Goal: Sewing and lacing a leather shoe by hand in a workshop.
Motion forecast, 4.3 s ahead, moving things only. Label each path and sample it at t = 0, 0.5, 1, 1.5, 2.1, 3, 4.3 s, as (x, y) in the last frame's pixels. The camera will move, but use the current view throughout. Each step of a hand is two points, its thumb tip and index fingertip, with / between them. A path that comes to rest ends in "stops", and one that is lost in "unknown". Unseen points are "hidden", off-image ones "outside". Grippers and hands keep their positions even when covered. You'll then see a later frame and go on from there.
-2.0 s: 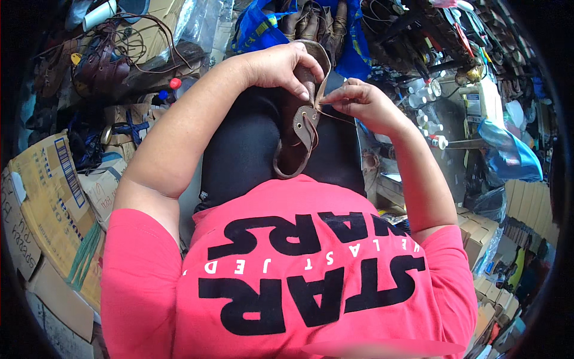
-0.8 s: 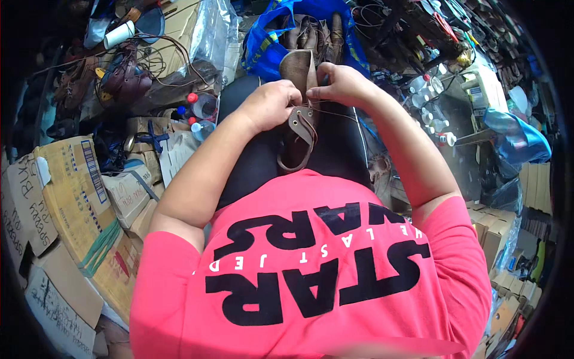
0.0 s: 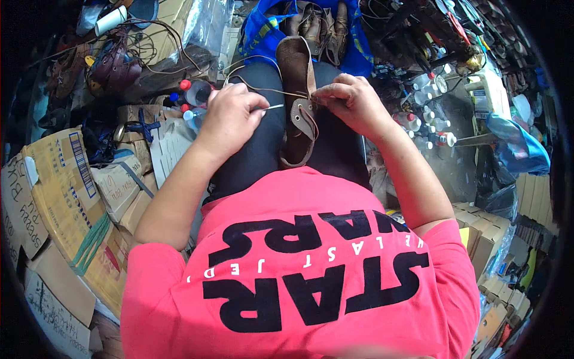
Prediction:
tan sewing thread: (285, 92) (305, 96) (305, 96) (305, 98) (309, 98) (311, 100) (290, 83)
steel sewing needle: (274, 107) (298, 93) (300, 94) (293, 98) hidden hidden hidden
left hand: (260, 110)/(265, 102) (281, 100)/(290, 93) (285, 98)/(293, 93) (283, 102)/(293, 88) (292, 96)/(288, 94) (288, 98)/(289, 96) (272, 86)/(269, 83)
right hand: (325, 101)/(317, 95) (332, 94)/(317, 91) (326, 95)/(314, 90) (324, 102)/(313, 91) (317, 93)/(321, 92) (331, 94)/(329, 89) (306, 79)/(300, 81)

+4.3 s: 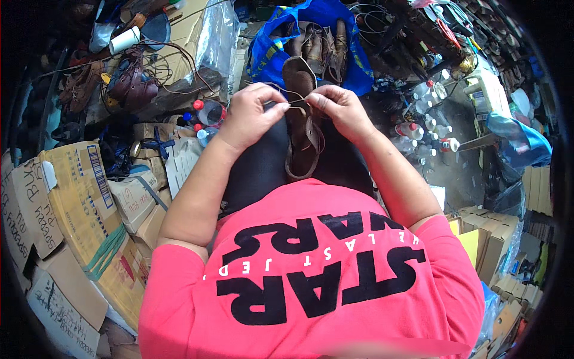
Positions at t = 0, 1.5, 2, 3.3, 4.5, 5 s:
brown leather shoe upper: (302, 118) (302, 118) (302, 118) (304, 124) (306, 130) (303, 124)
tan sewing thread: (298, 101) (311, 112) (319, 113) (329, 111) (294, 111) (302, 116)
left hand: (281, 105)/(278, 102) (44, 123)/(40, 119) (246, 120)/(244, 118) (314, 109)/(312, 106) (301, 104)/(314, 99) (275, 130)/(281, 107)
right hand: (311, 97)/(306, 99) (458, 173)/(462, 170) (356, 133)/(362, 129) (334, 107)/(330, 102) (328, 117)/(326, 117) (327, 117)/(326, 108)

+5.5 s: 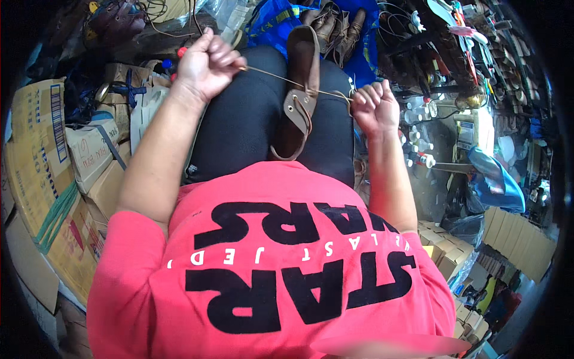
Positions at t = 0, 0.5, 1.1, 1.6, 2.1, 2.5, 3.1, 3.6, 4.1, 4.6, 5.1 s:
brown leather shoe upper: (300, 97) (300, 97) (318, 87) (324, 81) (319, 73) (317, 91) (314, 96) (319, 94) (309, 99) (302, 110) (300, 107)
tan sewing thread: (309, 89) (325, 103) (325, 103) (325, 103) (325, 103) (325, 103) (325, 103) (325, 103) (325, 103) (331, 108) (345, 112)
left hand: (207, 28)/(211, 45) (186, 75)/(183, 59) (301, 138)/(308, 95) (285, 93)/(310, 87) (287, 116)/(310, 76) (294, 121)/(301, 84) (299, 147)/(300, 115) (304, 137)/(300, 110) (299, 135)/(283, 114) (328, 91)/(340, 66) (326, 89)/(334, 66)
right hand: (388, 79)/(381, 94) (375, 103)/(382, 82) (342, 77)/(347, 76) (347, 96)/(344, 94) (342, 81)/(343, 75) (347, 68)/(355, 75) (334, 93)/(342, 97) (336, 90)/(347, 92) (327, 95)/(339, 94) (330, 109)/(343, 110) (359, 123)/(358, 120)

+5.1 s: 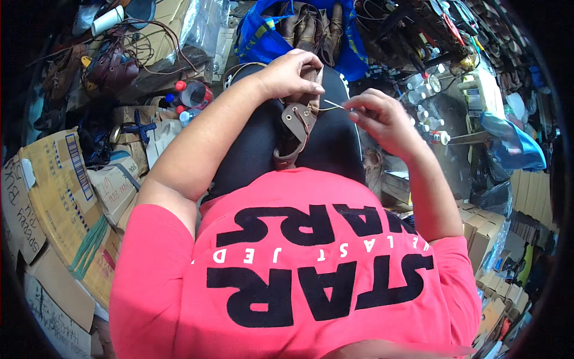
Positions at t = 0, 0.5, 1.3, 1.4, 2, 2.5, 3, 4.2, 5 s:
tan sewing thread: (325, 109) (314, 108) (312, 106) (311, 107) (306, 103) (268, 80) (284, 92) (301, 107) (305, 109)
steel sewing needle: (333, 104) (319, 102) (319, 100) (318, 100) (308, 99) (311, 99) stops
left hand: (316, 91)/(319, 66) (308, 89)/(314, 85) (301, 97)/(318, 85) (300, 97)/(318, 85) (277, 85)/(288, 64) (258, 57)/(253, 52) (181, 18)/(183, 20) (285, 96)/(292, 92) (283, 97)/(293, 92)
right hand: (350, 115)/(350, 112) (337, 110)/(328, 102) (334, 104)/(324, 99) (334, 103)/(324, 98) (326, 106)/(321, 100) (334, 109)/(323, 102) (332, 111)/(320, 102) stops

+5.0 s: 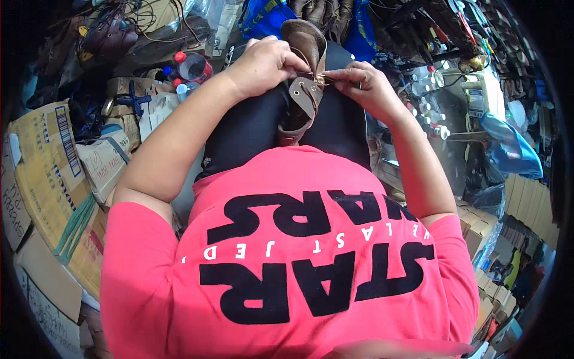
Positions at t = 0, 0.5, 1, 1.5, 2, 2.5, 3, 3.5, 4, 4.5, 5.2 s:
brown leather shoe upper: (303, 86) (305, 88) (303, 85) (306, 85) (300, 85) (315, 98) (315, 98) (315, 98) (315, 98) (309, 89) (307, 88)
tan sewing thread: (318, 82) (321, 83) (329, 78) (351, 74) (320, 73) (443, 119) (305, 74) (334, 81) (337, 73) stops
steel sewing needle: (309, 73) (318, 75) (325, 76) hidden hidden hidden hidden hidden hidden hidden hidden
left hand: (290, 71)/(302, 67) (305, 76)/(303, 70) (295, 72)/(292, 67) (299, 71)/(301, 68) (270, 74)/(274, 72) (272, 45)/(278, 62) unknown
right hand: (342, 87)/(327, 77) (326, 81)/(326, 71) (331, 80)/(336, 75) (365, 63)/(367, 60) (334, 82)/(335, 78) (383, 40)/(363, 43) (457, 163)/(464, 156) (363, 97)/(367, 93) (398, 97)/(396, 93) (341, 67)/(336, 61) (338, 78)/(333, 73)

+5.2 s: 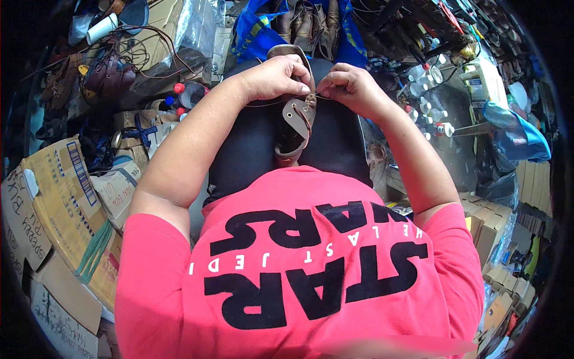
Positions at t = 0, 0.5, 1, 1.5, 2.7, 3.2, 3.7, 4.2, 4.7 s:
brown leather shoe upper: (297, 109) (295, 109) (294, 109) (296, 105) (306, 90) (321, 102) (305, 116) (304, 111) (306, 110)
tan sewing thread: (316, 97) (298, 102) (287, 99) (296, 96) (320, 123) (320, 123) (322, 109) (339, 106) (326, 101)
left hand: (306, 94)/(306, 91) (298, 99)/(308, 95) (297, 89)/(304, 77) (211, 96)/(208, 102) (302, 139)/(299, 101) (309, 148)/(318, 113) (328, 85)/(325, 59) (322, 84)/(323, 60) (318, 86)/(323, 80)
right hand: (327, 95)/(321, 91) (328, 104)/(318, 102) (316, 97)/(316, 94) (351, 76)/(352, 79) (311, 77)/(311, 54) (336, 90)/(339, 83) (329, 104)/(337, 101) (354, 114)/(351, 107) (344, 110)/(337, 101)

